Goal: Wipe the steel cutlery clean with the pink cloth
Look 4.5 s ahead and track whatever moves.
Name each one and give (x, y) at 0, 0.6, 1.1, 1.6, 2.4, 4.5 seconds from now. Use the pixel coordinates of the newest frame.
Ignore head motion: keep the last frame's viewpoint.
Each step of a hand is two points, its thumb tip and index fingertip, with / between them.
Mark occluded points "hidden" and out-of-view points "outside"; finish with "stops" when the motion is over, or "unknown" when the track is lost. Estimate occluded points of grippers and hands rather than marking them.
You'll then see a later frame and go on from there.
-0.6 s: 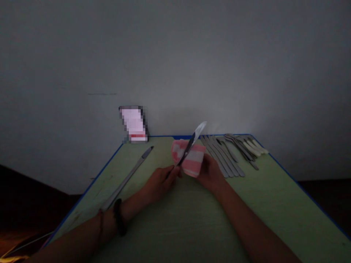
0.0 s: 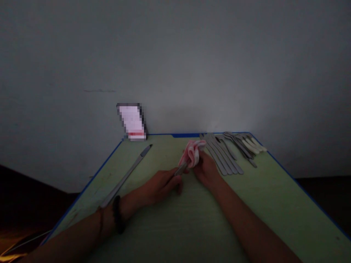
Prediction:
pink and white striped cloth: (191, 154) (184, 156) (181, 157) (180, 157) (185, 155) hidden
steel table knife: (185, 164) (189, 153) (188, 152) (189, 152) (193, 151) (191, 161)
left hand: (180, 177)/(187, 179) (183, 173)/(178, 183) (179, 169)/(177, 185) (181, 172)/(174, 187) (181, 169)/(176, 182) (180, 173)/(176, 175)
right hand: (197, 147)/(195, 149) (187, 154)/(183, 155) (181, 160)/(179, 156) (179, 160)/(177, 155) (187, 152)/(183, 154) unknown

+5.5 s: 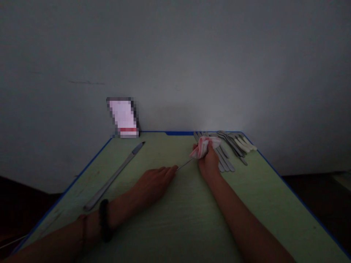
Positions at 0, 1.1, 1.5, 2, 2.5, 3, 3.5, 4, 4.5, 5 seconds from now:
pink and white striped cloth: (204, 147) (193, 153) (203, 148) (177, 158) (205, 147) (189, 152) (188, 151) (181, 156) (193, 147) (191, 143)
steel table knife: (190, 160) (186, 161) (188, 162) (182, 156) (188, 165) (184, 160) (184, 168) (180, 169) (184, 160) (182, 156)
left hand: (170, 178)/(176, 170) (176, 181)/(173, 181) (175, 175)/(167, 185) (174, 171)/(173, 178) (176, 182)/(168, 188) (174, 178)/(169, 184) (175, 197)/(171, 195) (178, 190)/(173, 189) (173, 181)/(179, 182) (171, 168)/(174, 172)
right hand: (211, 140)/(206, 140) (199, 144)/(191, 146) (206, 141)/(198, 142) (180, 151)/(174, 158) (209, 140)/(201, 141) (196, 143)/(186, 147) (190, 144)/(183, 150) (181, 150)/(180, 158) (197, 142)/(190, 145) (195, 142)/(195, 142)

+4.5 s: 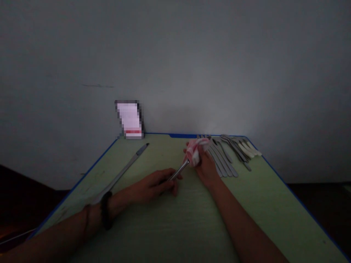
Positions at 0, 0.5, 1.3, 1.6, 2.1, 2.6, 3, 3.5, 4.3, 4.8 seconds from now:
pink and white striped cloth: (196, 150) (194, 146) (183, 156) (207, 149) (186, 156) (207, 150) (184, 158) (186, 156) (184, 159) (214, 149)
left hand: (176, 184)/(181, 185) (173, 171)/(177, 174) (175, 172)/(175, 180) (177, 184)/(169, 193) (177, 177)/(171, 188) (178, 182)/(168, 193) (177, 175)/(170, 186) (176, 175)/(169, 188) (175, 174)/(176, 171) (176, 179)/(174, 178)
right hand: (200, 146)/(193, 148) (198, 146)/(198, 145) (193, 149)/(182, 154) (215, 141)/(204, 145) (199, 148)/(187, 157) (216, 143)/(204, 146) (192, 149)/(186, 159) (195, 147)/(189, 151) (194, 150)/(191, 150) (221, 142)/(220, 143)

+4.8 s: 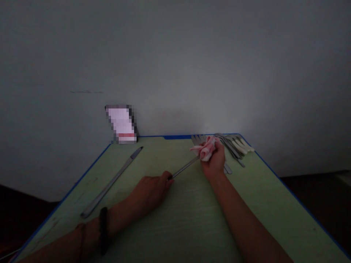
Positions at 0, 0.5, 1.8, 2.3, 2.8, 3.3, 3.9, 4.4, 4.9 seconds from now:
pink and white striped cloth: (207, 148) (182, 160) (179, 159) (190, 152) (197, 148) (204, 149) (213, 150) (222, 147) (222, 148)
steel table knife: (187, 165) (185, 160) (182, 160) (185, 162) (183, 165) (174, 155) (180, 156) (178, 156) (182, 161)
left hand: (170, 181)/(169, 180) (169, 180)/(169, 177) (172, 185)/(164, 195) (170, 178)/(168, 188) (172, 179)/(168, 188) (166, 166)/(161, 177) (169, 165)/(169, 170) (166, 162)/(167, 155) (176, 163)/(177, 152)
right hand: (214, 141)/(212, 142) (190, 152)/(184, 156) (186, 151)/(180, 160) (194, 146)/(188, 153) (205, 141)/(198, 144) unknown

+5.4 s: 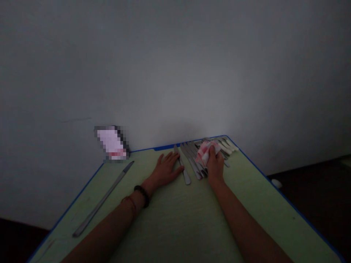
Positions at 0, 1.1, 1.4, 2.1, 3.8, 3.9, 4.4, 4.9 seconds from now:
pink and white striped cloth: (206, 153) (198, 159) (179, 166) (174, 162) (174, 163) (173, 162) (174, 156) (163, 162)
steel table knife: (106, 196) (106, 196) (108, 192) (148, 186) (154, 168) (153, 165) (156, 155) (161, 154)
left hand: (183, 167)/(181, 156) (173, 181)/(175, 169) (127, 188)/(120, 179) (127, 195)/(139, 186) (152, 183)/(151, 193) (152, 181)/(153, 188) (156, 174)/(158, 178) (159, 172)/(163, 180)
right hand: (214, 146)/(208, 146) (203, 152)/(198, 152) (181, 160)/(178, 159) (176, 154)/(174, 154) (180, 155)/(170, 157) (183, 152)/(172, 154) (179, 154)/(175, 151) (171, 158)/(164, 159)

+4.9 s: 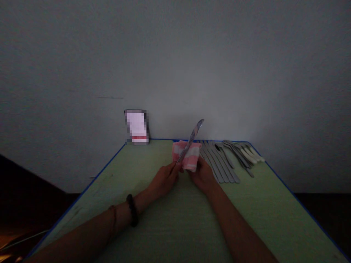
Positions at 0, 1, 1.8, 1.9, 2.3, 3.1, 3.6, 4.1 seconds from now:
pink and white striped cloth: (186, 156) (186, 160) (195, 156) (198, 156) (186, 158) (199, 158) (186, 160) (186, 160)
steel table knife: (188, 148) (192, 152) (195, 161) (195, 164) (189, 153) (194, 170) (193, 155) (192, 156)
left hand: (181, 165)/(182, 173) (188, 178)/(181, 187) (188, 181)/(181, 191) (188, 184)/(181, 193) (183, 169)/(182, 177) (186, 180)/(184, 179) (185, 175)/(184, 177) (183, 173)/(179, 183)
right hand: (196, 153)/(188, 153) (187, 160)/(183, 157) (197, 152)/(192, 153) (201, 151)/(195, 151) (188, 157)/(184, 159) (203, 154)/(202, 155) (189, 159)/(185, 158) (189, 157)/(183, 156)

